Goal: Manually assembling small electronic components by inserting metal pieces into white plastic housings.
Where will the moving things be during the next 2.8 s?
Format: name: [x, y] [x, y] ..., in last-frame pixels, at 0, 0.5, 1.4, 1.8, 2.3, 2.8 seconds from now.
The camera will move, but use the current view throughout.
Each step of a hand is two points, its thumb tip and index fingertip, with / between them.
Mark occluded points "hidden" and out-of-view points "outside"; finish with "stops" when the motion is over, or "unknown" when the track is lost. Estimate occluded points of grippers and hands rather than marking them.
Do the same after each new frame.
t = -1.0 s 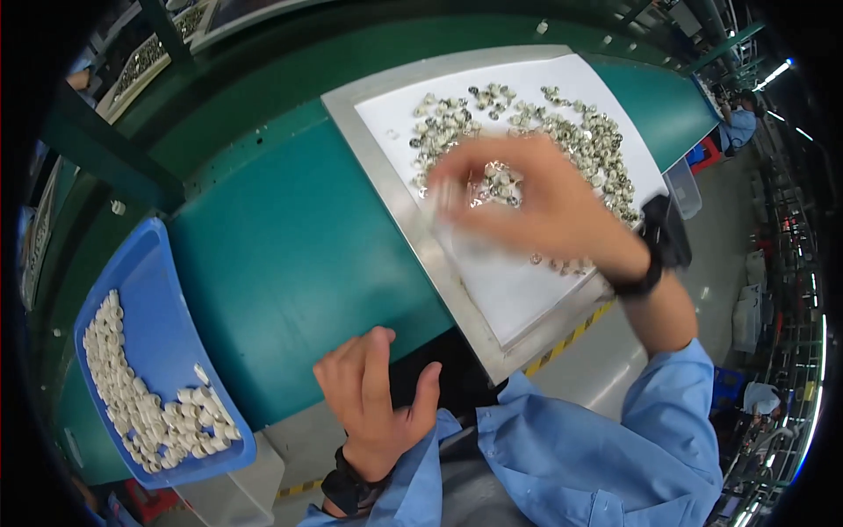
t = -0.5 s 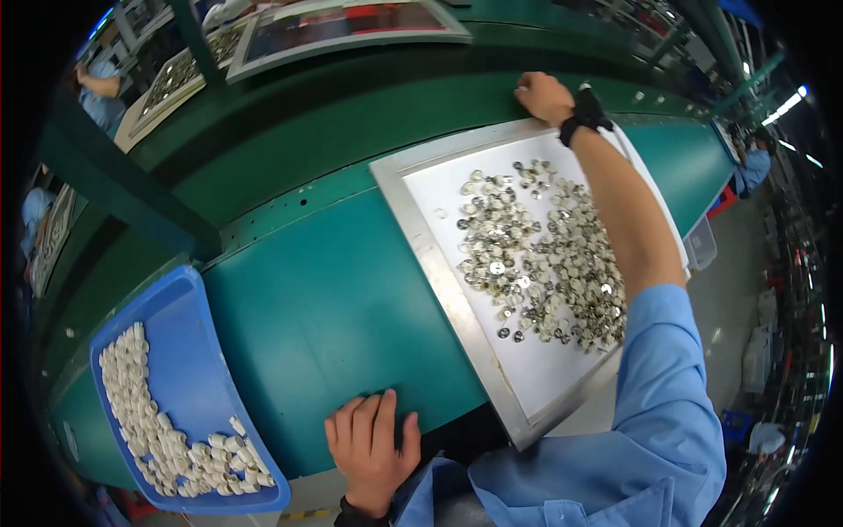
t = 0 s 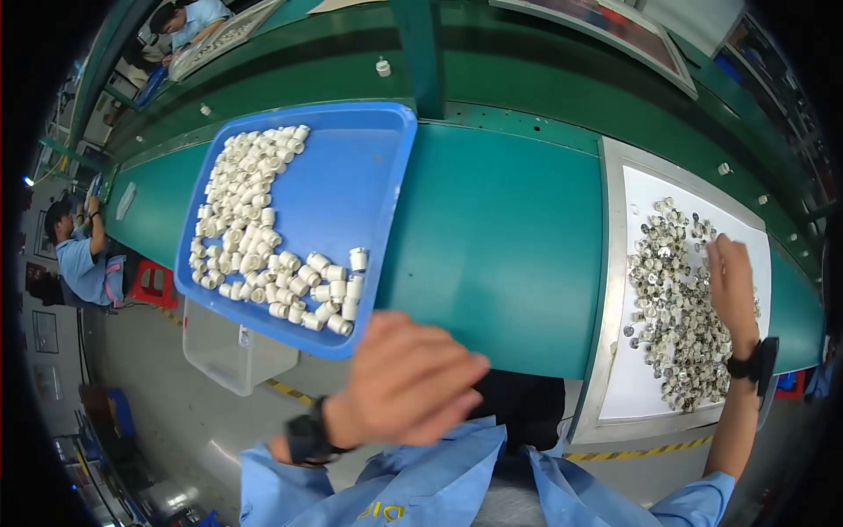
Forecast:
empty white plastic housing: hidden hidden [308, 144] [570, 378] [628, 394] [622, 398]
small metal and plastic inserts: hidden hidden [695, 271] [680, 351] [639, 380] [631, 377]
left hand: [467, 390]/[472, 362] [341, 99]/[341, 90] [309, 150]/[315, 130] [560, 381]/[581, 359] [630, 398]/[635, 375] [626, 394]/[626, 380]
right hand: [712, 251]/[718, 256] [688, 303]/[689, 290] [699, 291]/[702, 278] [682, 361]/[686, 346] [643, 380]/[656, 364] [636, 386]/[644, 367]

